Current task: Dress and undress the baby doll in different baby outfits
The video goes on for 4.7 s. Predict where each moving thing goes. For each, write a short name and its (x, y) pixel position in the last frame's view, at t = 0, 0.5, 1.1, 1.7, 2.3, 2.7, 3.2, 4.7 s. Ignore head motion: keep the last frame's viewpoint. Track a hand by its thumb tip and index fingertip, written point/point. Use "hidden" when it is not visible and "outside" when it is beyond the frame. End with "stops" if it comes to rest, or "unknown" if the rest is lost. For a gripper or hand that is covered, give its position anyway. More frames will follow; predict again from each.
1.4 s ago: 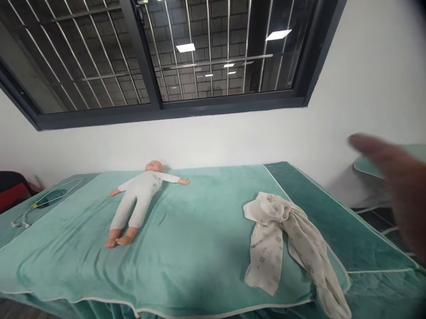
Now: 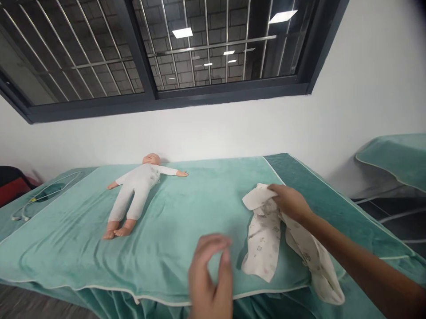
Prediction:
white long-sleeved baby shirt: (296, 230) (233, 229) (227, 246) (230, 245) (232, 242) (208, 239) (225, 217) (227, 215)
cream patterned baby pants: (262, 244) (262, 244) (269, 214) (285, 210) (304, 209) (301, 228) (303, 224) (303, 224)
right hand: (277, 196)/(269, 192) (246, 227)/(234, 211) (275, 202)/(279, 202) (281, 224)/(276, 213) (295, 217)/(302, 215) (283, 224)/(279, 200) (237, 165)/(227, 164) (249, 177)/(251, 176)

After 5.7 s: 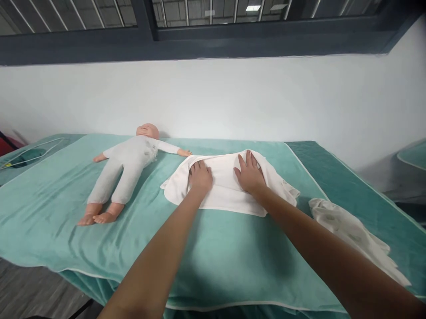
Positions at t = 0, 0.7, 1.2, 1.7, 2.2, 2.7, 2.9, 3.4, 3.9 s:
white long-sleeved baby shirt: (226, 184) (226, 180) (225, 181) (227, 183) (230, 186) (233, 187) (230, 188) (233, 188) (235, 188)
left hand: (209, 167)/(203, 160) (210, 160)/(203, 159) (211, 165)/(205, 160) (214, 173)/(212, 176) (214, 200)/(212, 210) (208, 196)/(206, 209) (213, 199)/(208, 212) (208, 196)/(208, 208) (187, 191)/(188, 187)
right hand: (236, 169)/(240, 156) (235, 165)/(238, 157) (236, 166)/(238, 159) (239, 171)/(235, 169) (251, 207)/(254, 216) (270, 174)/(270, 175) (276, 184)/(277, 186) (303, 162)/(303, 160) (215, 176)/(217, 166)

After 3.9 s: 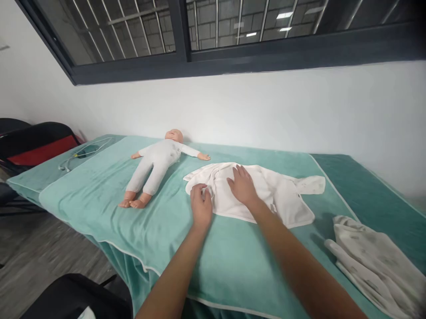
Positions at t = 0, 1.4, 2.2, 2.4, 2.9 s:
left hand: (204, 190)/(206, 186) (183, 178)/(186, 172) (196, 179)/(196, 181) (193, 177)/(193, 182) (190, 178)/(192, 183)
right hand: (231, 180)/(234, 171) (231, 180)/(234, 174) (221, 182)/(220, 175) (214, 183)/(216, 173) (232, 197)/(234, 185)

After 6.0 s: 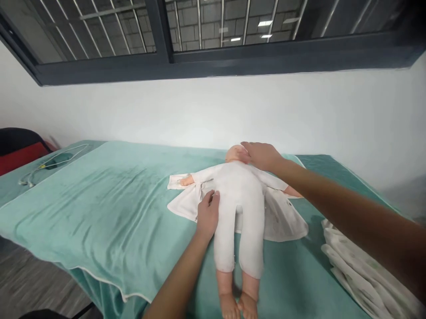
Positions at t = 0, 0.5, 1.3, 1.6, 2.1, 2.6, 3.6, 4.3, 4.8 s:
baby doll with white cloth body: (238, 193) (239, 195) (247, 197) (245, 196) (244, 194) (244, 191) (236, 197) (231, 191) (228, 189)
white long-sleeved baby shirt: (273, 215) (195, 202) (213, 204) (214, 203) (211, 203) (215, 198) (237, 202) (262, 207) (261, 204)
left hand: (218, 192)/(220, 192) (213, 187)/(216, 187) (191, 176)/(192, 181) (204, 178)/(205, 181) (205, 180)/(204, 178) (218, 174)/(217, 173) (233, 164)/(236, 166) (261, 180)/(262, 177) (251, 168)/(256, 164)
right hand: (235, 157)/(239, 149) (201, 179)/(204, 175) (207, 178)/(217, 178) (208, 175)/(210, 173) (264, 169)/(266, 174) (260, 172)/(264, 181) (248, 174)/(247, 179) (277, 167)/(276, 168) (285, 171)/(283, 173)

